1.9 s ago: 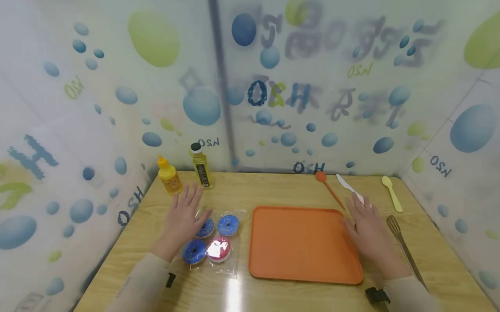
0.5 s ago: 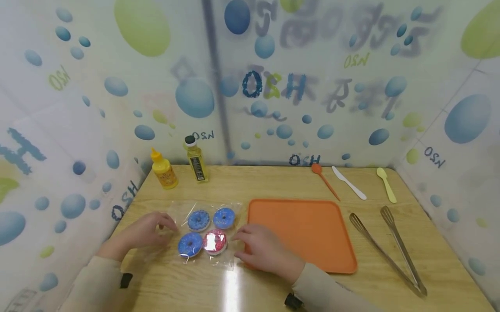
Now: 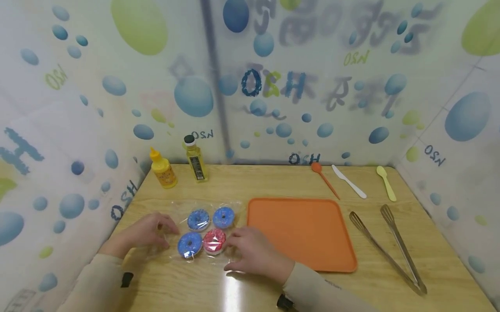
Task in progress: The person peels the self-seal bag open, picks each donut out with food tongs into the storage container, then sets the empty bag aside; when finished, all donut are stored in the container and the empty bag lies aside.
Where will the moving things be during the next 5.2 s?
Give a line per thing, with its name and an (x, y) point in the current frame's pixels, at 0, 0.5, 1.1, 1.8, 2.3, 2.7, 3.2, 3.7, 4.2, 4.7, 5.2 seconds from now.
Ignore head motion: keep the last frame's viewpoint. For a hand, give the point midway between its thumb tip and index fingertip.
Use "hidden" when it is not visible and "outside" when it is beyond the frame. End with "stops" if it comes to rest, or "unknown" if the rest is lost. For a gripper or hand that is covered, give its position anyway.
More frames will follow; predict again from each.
right hand: (220, 261) (220, 262) (221, 263) (223, 258) (227, 255) (231, 253) (222, 242) (224, 245) (233, 245) (239, 245) (236, 229)

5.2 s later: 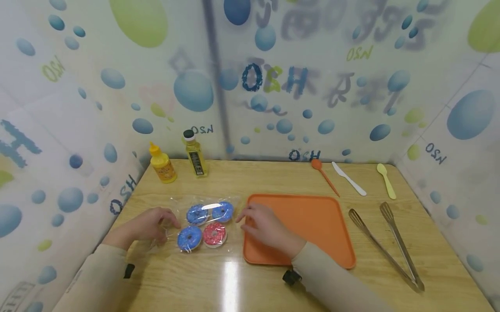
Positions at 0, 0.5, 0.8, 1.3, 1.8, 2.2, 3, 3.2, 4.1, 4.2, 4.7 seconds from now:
right hand: (235, 225) (229, 218) (229, 219) (233, 218) (240, 220) (238, 212) (233, 212) (236, 211) (243, 214) (243, 215) (245, 209)

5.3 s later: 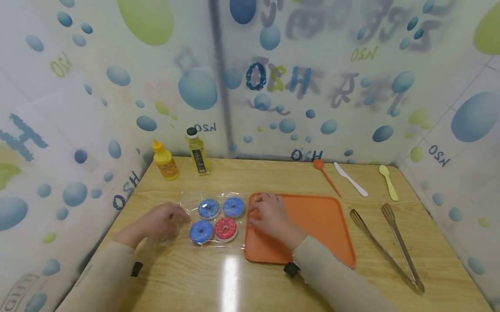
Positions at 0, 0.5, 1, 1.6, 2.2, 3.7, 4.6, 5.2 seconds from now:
metal food tongs: (394, 249) (394, 249) (394, 249) (394, 249) (394, 249) (394, 249) (397, 247) (392, 232)
left hand: (180, 227) (199, 213) (223, 214) (226, 213) (223, 205) stops
right hand: (244, 217) (246, 221) (246, 222) (245, 221) (246, 221) (362, 221) (387, 239) (383, 232)

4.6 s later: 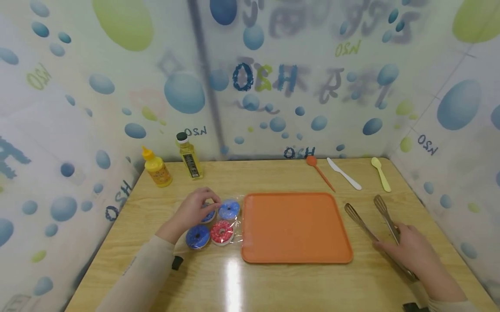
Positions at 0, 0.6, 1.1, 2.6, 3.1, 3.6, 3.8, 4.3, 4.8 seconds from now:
metal food tongs: (388, 239) (381, 225) (341, 215) (272, 214) (266, 213) (266, 213) (271, 214) (290, 216) (321, 220)
blue frosted donut: (230, 210) (230, 210) (230, 210) (230, 210) (230, 209) (230, 209) (232, 208) (247, 209) (275, 206)
right hand: (381, 231) (377, 224) (334, 213) (266, 215) (259, 213) (260, 213) (265, 213) (283, 216) (313, 218)

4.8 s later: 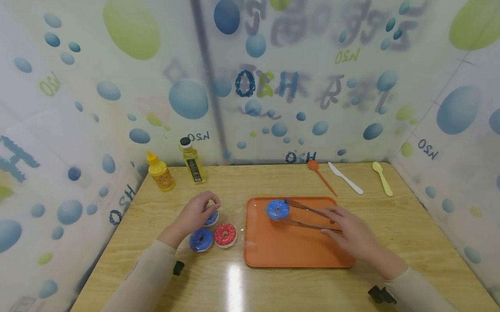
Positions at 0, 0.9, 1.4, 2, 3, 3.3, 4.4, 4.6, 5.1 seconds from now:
metal food tongs: (323, 221) (360, 221) (364, 222) (336, 218) (280, 218) (276, 221) (268, 221) stops
blue frosted donut: (277, 210) (316, 207) stops
right hand: (315, 222) (353, 222) (357, 222) (328, 218) (272, 220) (268, 223) (257, 224) (255, 225) (260, 223)

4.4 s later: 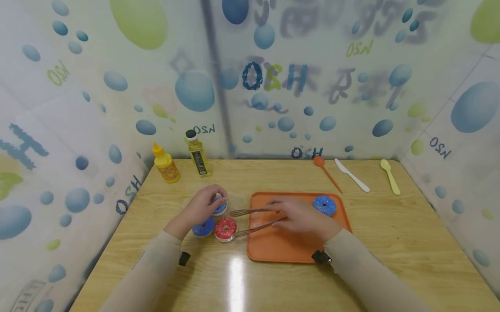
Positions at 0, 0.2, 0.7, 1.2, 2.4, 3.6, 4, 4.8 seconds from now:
metal food tongs: (272, 217) (269, 219) (272, 217) (289, 215) (326, 212) (312, 217) (293, 221) (266, 218)
red frosted donut: (226, 229) (224, 229) (227, 224) (243, 216) (280, 203) stops
right hand: (261, 219) (259, 220) (264, 218) (282, 216) (317, 212) (304, 218) (284, 223) (255, 219)

